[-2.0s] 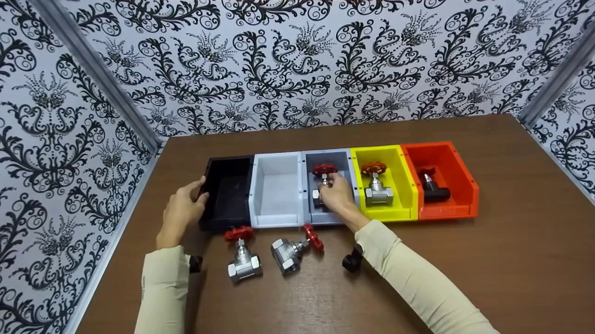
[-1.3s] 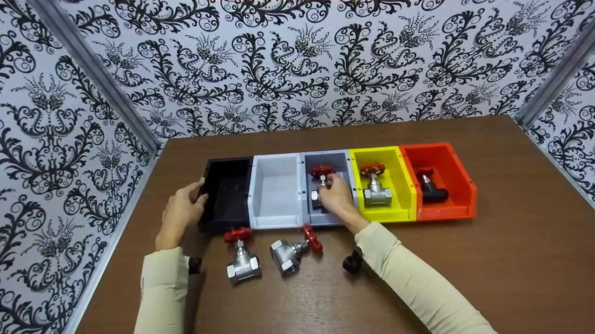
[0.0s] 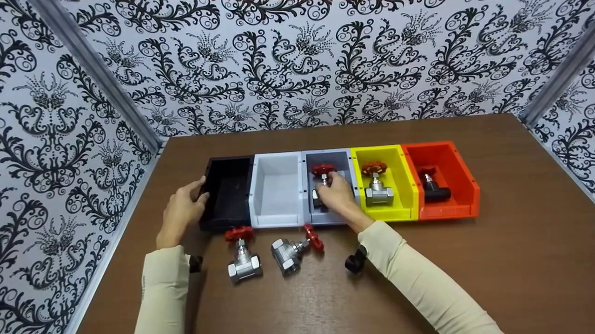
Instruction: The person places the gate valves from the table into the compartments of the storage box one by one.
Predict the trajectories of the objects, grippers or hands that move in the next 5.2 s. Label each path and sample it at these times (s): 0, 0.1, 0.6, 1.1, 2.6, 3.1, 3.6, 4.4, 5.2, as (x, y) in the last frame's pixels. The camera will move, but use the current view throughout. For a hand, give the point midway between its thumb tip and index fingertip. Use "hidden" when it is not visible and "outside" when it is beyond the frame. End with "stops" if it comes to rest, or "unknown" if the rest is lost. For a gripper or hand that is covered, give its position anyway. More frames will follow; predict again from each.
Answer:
right hand: (324, 181) (323, 181) (320, 184) (323, 190) (464, 160) (468, 169) (466, 173) stops

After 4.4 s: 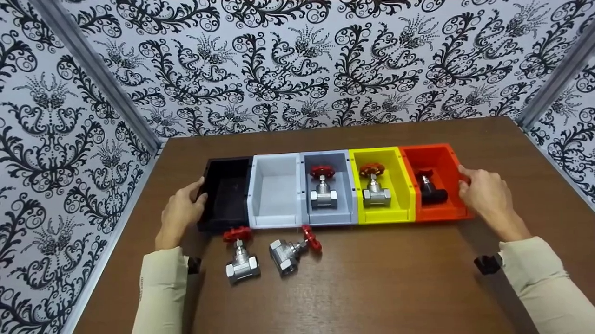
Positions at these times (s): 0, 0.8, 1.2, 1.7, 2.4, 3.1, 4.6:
left hand: (205, 188) (204, 193) (213, 194) (242, 201) (283, 228) (301, 238) (306, 246)

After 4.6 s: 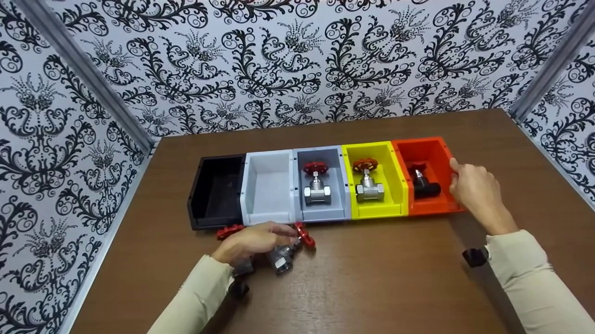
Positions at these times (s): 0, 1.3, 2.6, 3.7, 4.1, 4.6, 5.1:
silver gate valve with red handwheel: (290, 248) (285, 246) (280, 241) (275, 226) (270, 218) (267, 208) (269, 200)
left hand: (300, 242) (295, 251) (292, 242) (285, 225) (278, 214) (275, 204) (276, 196)

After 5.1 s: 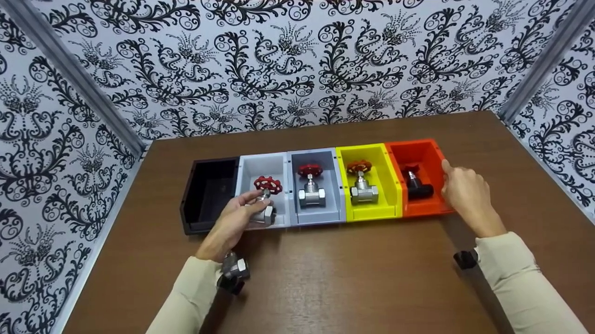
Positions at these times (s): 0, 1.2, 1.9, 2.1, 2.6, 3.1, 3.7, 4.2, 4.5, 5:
silver gate valve with red handwheel: (263, 203) (268, 191) (267, 188) (267, 187) (267, 186) (268, 187) stops
left hand: (270, 199) (273, 186) (273, 184) (272, 183) (271, 182) (272, 184) stops

